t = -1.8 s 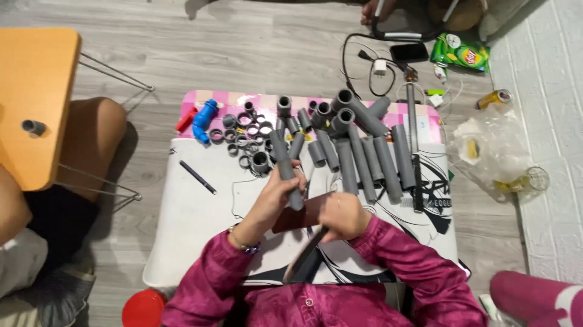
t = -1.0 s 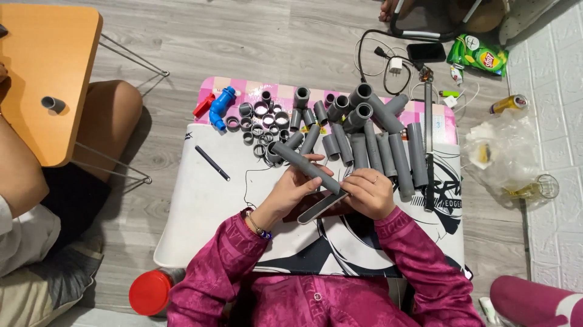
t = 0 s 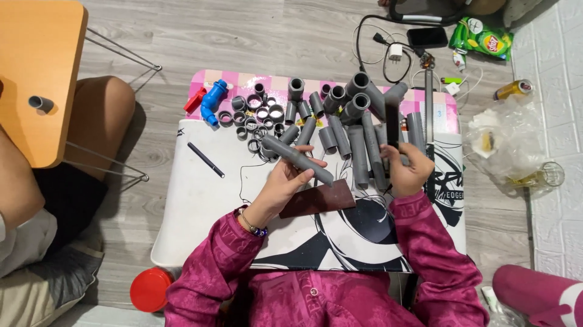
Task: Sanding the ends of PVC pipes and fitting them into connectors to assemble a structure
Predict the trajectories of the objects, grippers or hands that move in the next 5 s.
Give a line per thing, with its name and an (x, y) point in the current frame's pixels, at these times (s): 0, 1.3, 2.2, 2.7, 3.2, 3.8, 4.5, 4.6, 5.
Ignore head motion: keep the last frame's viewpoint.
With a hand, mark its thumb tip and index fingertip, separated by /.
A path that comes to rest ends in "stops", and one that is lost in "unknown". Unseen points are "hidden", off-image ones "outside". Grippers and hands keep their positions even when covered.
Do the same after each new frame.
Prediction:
long black sanding file: (393, 132) (326, 190) (343, 179) (335, 184) (340, 183) (335, 188) (335, 188) (345, 180) (340, 183)
right hand: (387, 144)/(383, 148) (343, 173)/(338, 175) (357, 159)/(356, 159) (345, 170)/(347, 168) (350, 169)/(351, 165) (342, 174)/(344, 171) (344, 175)/(345, 171) (351, 167)/(354, 162) (348, 168)/(350, 164)

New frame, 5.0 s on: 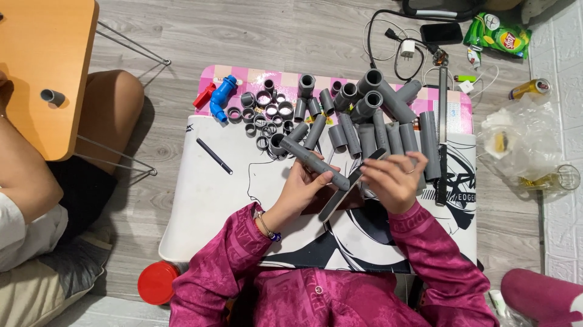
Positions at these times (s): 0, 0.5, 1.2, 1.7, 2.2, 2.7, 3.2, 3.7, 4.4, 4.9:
gray PVC pipe: (315, 163) (316, 161) (317, 159) (316, 162) (317, 162) (316, 158) (293, 142) (300, 160) (311, 184) (306, 175)
long black sanding file: (350, 185) (346, 184) (352, 181) (353, 182) (359, 177) (345, 186) (366, 101) (268, 31) (408, 118) (400, 124)
left hand: (330, 173)/(321, 159) (332, 168)/(322, 156) (331, 165)/(323, 154) (330, 167)/(323, 157) (332, 170)/(324, 156) (331, 166)/(324, 152) (301, 152)/(301, 141) (293, 152)/(296, 131) (305, 198)/(325, 185) (307, 192)/(325, 173)
right hand: (359, 171)/(361, 166) (356, 170)/(356, 168) (360, 167)/(360, 164) (359, 169)/(360, 165) (366, 165)/(369, 161) (355, 171)/(356, 167) (370, 110)/(366, 112) (286, 45)/(267, 47) (415, 128)/(405, 126) (396, 145)/(392, 136)

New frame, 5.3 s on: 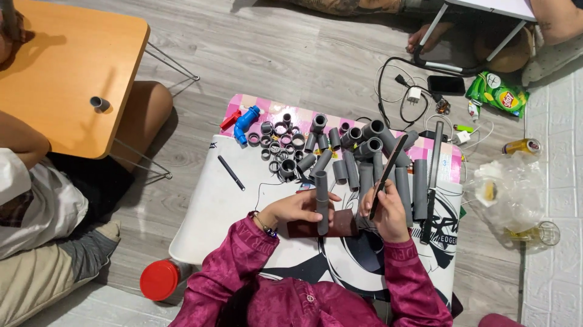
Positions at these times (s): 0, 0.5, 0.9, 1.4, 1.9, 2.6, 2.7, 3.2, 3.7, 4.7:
long black sanding file: (387, 176) (387, 176) (386, 175) (386, 174) (387, 173) (391, 172) (391, 172) (385, 170) (384, 172) (337, 226)
right hand: (381, 191)/(379, 184) (381, 191)/(379, 184) (380, 190)/(379, 182) (380, 189)/(379, 181) (382, 188)/(380, 180) (385, 187)/(383, 180) (385, 186)/(383, 179) (382, 184)/(381, 179) (380, 184)/(378, 178) (346, 217)/(341, 213)

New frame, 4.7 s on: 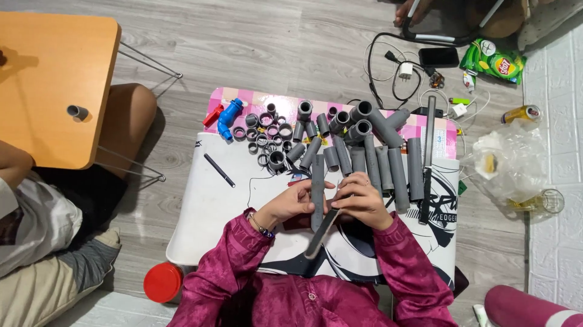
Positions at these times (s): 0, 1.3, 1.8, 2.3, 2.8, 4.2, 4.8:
gray PVC pipe: (317, 193) (314, 181) (315, 181) (315, 181) (314, 179) stops
long black sanding file: (329, 220) (320, 210) (319, 209) (319, 208) (320, 207) stops
left hand: (314, 206)/(330, 185) (321, 192)/(323, 175) (320, 192)/(324, 175) (322, 192)/(325, 174) (322, 190)/(325, 173) (318, 187)/(320, 170) (318, 186)/(320, 169)
right hand: (337, 210)/(332, 206) (331, 197)/(332, 196) (330, 196)/(332, 195) (331, 195)/(332, 194) (332, 194)/(333, 193) stops

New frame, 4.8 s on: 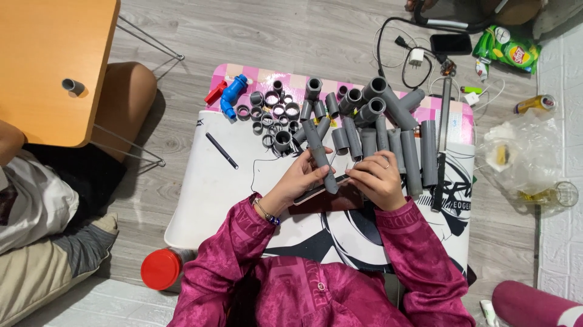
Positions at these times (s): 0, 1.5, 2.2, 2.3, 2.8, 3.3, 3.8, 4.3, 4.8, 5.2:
gray PVC pipe: (320, 156) (319, 163) (316, 163) (316, 163) (321, 165) (308, 141) (327, 143) (323, 144) (355, 188) (404, 158)
long black sanding file: (332, 184) (351, 188) (333, 194) (345, 186) (362, 176) (362, 183) (346, 183) (361, 151) (368, 147) (368, 147)
left hand: (329, 166)/(331, 149) (327, 173)/(328, 153) (325, 173)/(327, 155) (325, 173)/(326, 155) (330, 176)/(332, 157) (311, 148)/(320, 127) (337, 165)/(339, 141) (319, 151)/(324, 130) (343, 196)/(346, 182) (322, 208)/(342, 162)
right hand: (347, 174)/(347, 172) (366, 177)/(366, 173) (346, 182)/(346, 177) (359, 175)/(360, 168) (375, 167)/(375, 160) (384, 167)/(380, 170) (362, 171)/(363, 170) (376, 152)/(387, 153) (360, 187)/(361, 180) (427, 147)/(431, 154)

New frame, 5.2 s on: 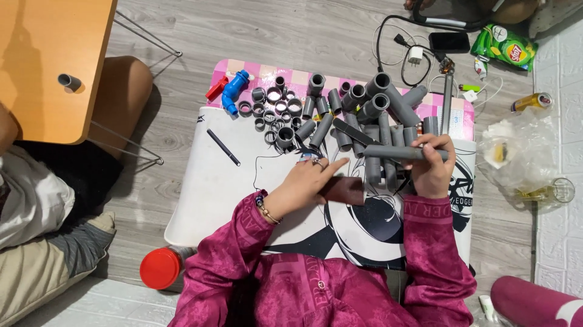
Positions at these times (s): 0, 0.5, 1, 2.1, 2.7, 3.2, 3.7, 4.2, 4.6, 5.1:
gray PVC pipe: (405, 153) (362, 169) (371, 173) (355, 195) (350, 193) (339, 206) (333, 210) (337, 202) (379, 178) (374, 181)
reddish-brown sandpaper sheet: (332, 190) (328, 170) stops
left hand: (323, 203)/(344, 156) (323, 180)/(328, 159) (323, 179)/(328, 160) (326, 180)/(330, 155) (325, 180)/(329, 155) (322, 180)/(328, 156) (321, 181)/(329, 157) (319, 180)/(327, 157) (351, 197)/(359, 156) (343, 207)/(360, 179)
right hand: (429, 141)/(432, 148) (366, 165)/(373, 172) (379, 163)/(381, 178) (337, 183)/(344, 187) (337, 180)/(342, 185) (323, 193)/(329, 194) (316, 197)/(324, 193) (322, 193)/(328, 188) (365, 172)/(367, 170) (363, 182)/(361, 180)

